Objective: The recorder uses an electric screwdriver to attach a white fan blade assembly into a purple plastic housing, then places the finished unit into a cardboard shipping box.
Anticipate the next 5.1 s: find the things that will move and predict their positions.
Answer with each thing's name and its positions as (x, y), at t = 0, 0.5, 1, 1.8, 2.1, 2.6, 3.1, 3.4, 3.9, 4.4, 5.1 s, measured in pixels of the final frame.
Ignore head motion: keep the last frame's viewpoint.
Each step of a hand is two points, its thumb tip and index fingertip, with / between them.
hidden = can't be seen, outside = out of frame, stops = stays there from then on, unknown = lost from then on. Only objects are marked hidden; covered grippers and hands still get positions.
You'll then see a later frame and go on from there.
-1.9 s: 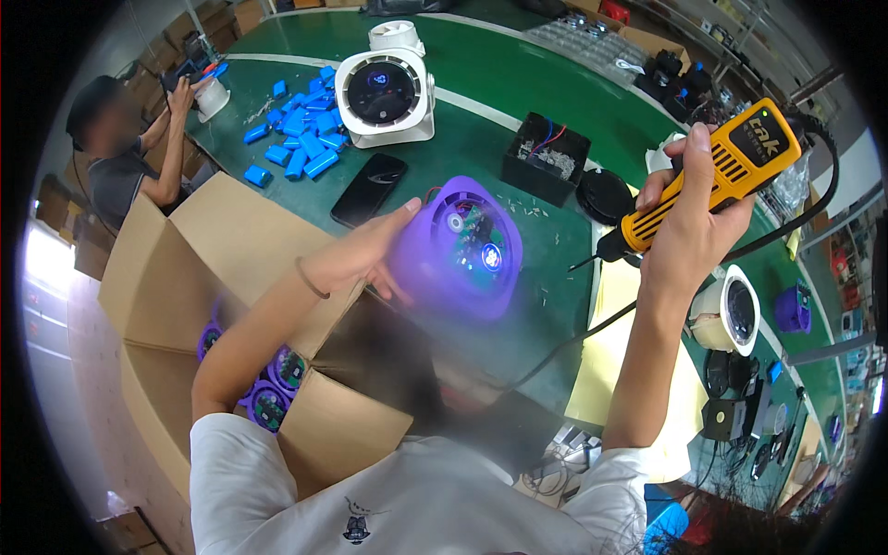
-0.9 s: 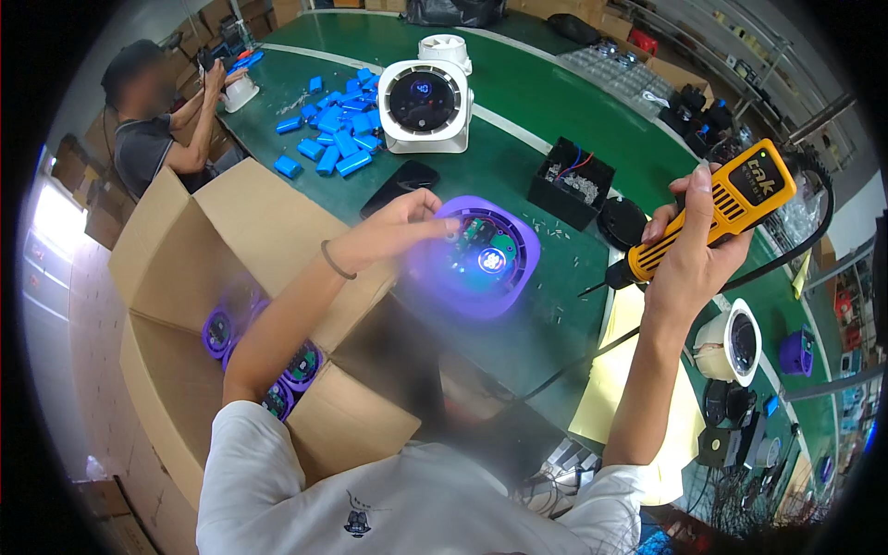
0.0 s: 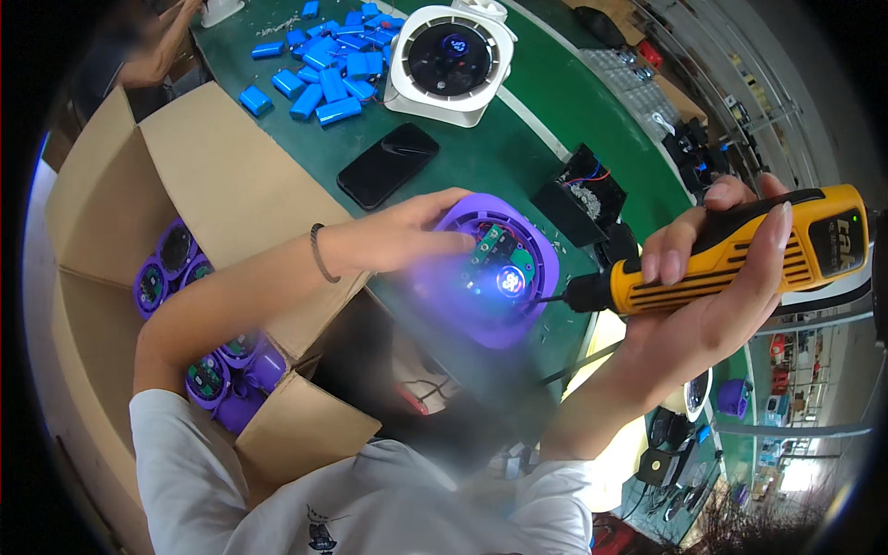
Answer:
yellow electric screwdriver: (728, 255) (690, 237) (673, 154) (665, 166) (677, 172) (672, 170) (676, 171) (669, 165) (681, 173) (701, 177) (703, 268)
right hand: (786, 220)/(759, 180) (774, 193)/(730, 142) (703, 80)/(693, 85) (716, 105)/(696, 88) (728, 121)/(708, 99) (722, 117)/(699, 95) (726, 120)/(703, 100) (715, 109)/(696, 94) (728, 118)/(711, 102) (744, 128)/(757, 148) (772, 246)/(740, 194)

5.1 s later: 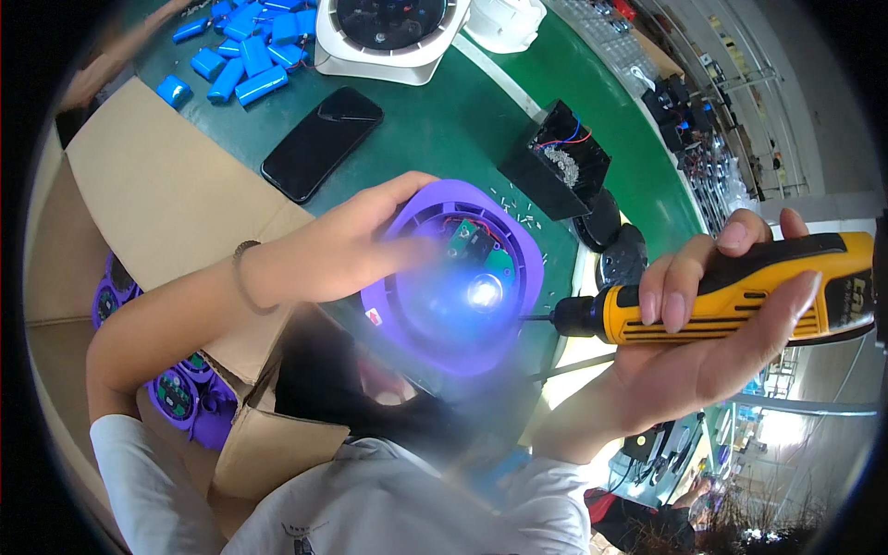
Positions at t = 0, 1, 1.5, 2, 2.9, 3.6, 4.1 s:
yellow electric screwdriver: (728, 296) (740, 324) (791, 357) (835, 399) (838, 408) (842, 412) (828, 396)
left hand: (439, 252)/(461, 204) (403, 147)/(400, 147) (391, 131)/(391, 161) (398, 170)/(379, 210) (391, 181)/(382, 215) (394, 180)/(381, 218) (393, 178)/(376, 212)
right hand: (817, 293)/(782, 207) (837, 332)/(813, 242) (810, 279)/(785, 218) (776, 255)/(768, 189) (782, 267)/(777, 195) (792, 272)/(774, 196) (814, 286)/(807, 228)

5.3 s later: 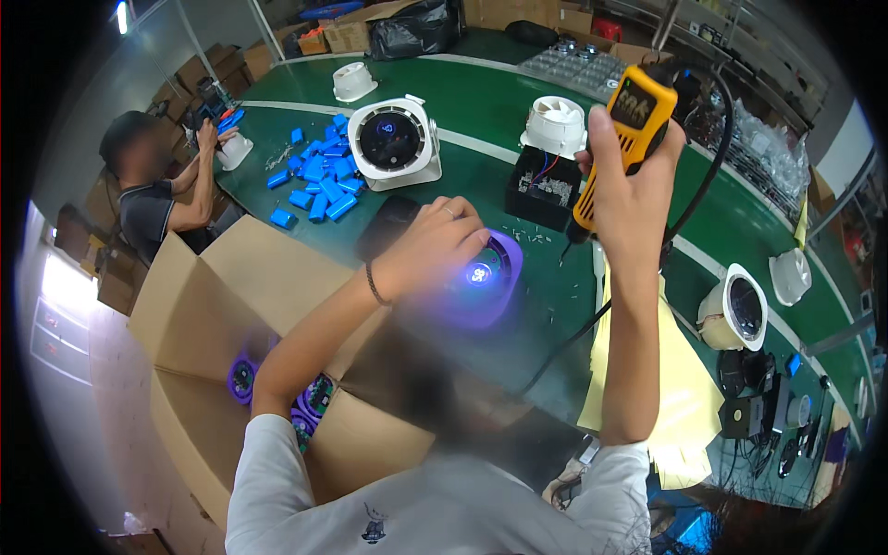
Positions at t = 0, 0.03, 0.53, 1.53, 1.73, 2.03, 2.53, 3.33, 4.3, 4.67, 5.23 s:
yellow electric screwdriver: (620, 150) (619, 145) (673, 288) stops
purple fan housing: (469, 276) (469, 277) (471, 279) (468, 276) (429, 269) (429, 269) (429, 269) (476, 271) (517, 109) (542, 120) (542, 120)
blue battery pack: hidden hidden hidden (551, 284) (567, 292) (563, 291) (442, 267) hidden hidden hidden hidden
left hand: (480, 242)/(480, 239) (479, 241)/(479, 239) (490, 238)/(474, 234) (477, 229)/(486, 221) (439, 375)/(466, 376) (312, 461)/(360, 491) (459, 297)/(458, 245) (455, 268)/(455, 238) (514, 111)/(485, 117) (264, 243)/(269, 250) (322, 373)/(282, 355)
right hand: (598, 113)/(634, 116) (595, 124)/(645, 121) (499, 301)/(504, 284) (588, 239)/(578, 259) (603, 247)/(590, 262) (601, 244)/(593, 266) (463, 276)/(468, 250) (590, 274)/(602, 253) (571, 313)/(584, 294) (604, 364)/(612, 349) (604, 320)/(648, 272)

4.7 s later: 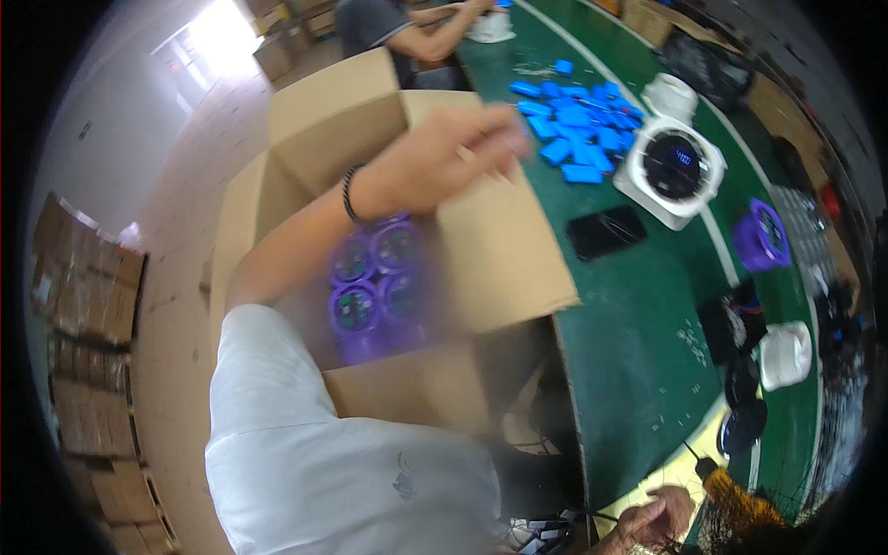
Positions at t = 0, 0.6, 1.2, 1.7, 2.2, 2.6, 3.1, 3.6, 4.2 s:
yellow electric screwdriver: (735, 502) (735, 502) (751, 477) (761, 479) (760, 504) (782, 449) (782, 371) (748, 372) (745, 376)
purple fan housing with white blades: hidden (391, 250) (387, 217) (622, 321) (624, 324) (616, 327) (631, 329) (639, 335) (641, 336)
left hand: (515, 161)/(508, 168) (408, 274)/(385, 229) (399, 223)/(375, 184) (565, 363)/(667, 250) (570, 342)/(616, 361) (551, 395)/(584, 408) (614, 373)/(676, 343) (612, 377)/(678, 352) (616, 372)/(683, 349)
right hand: (652, 486)/(666, 480) (698, 471)/(739, 459) (736, 437)/(770, 433) (743, 439)/(762, 445) (753, 471)/(777, 467) (765, 411)/(794, 406) (752, 341)/(781, 329) (765, 339)/(789, 323) (761, 355)/(785, 335)

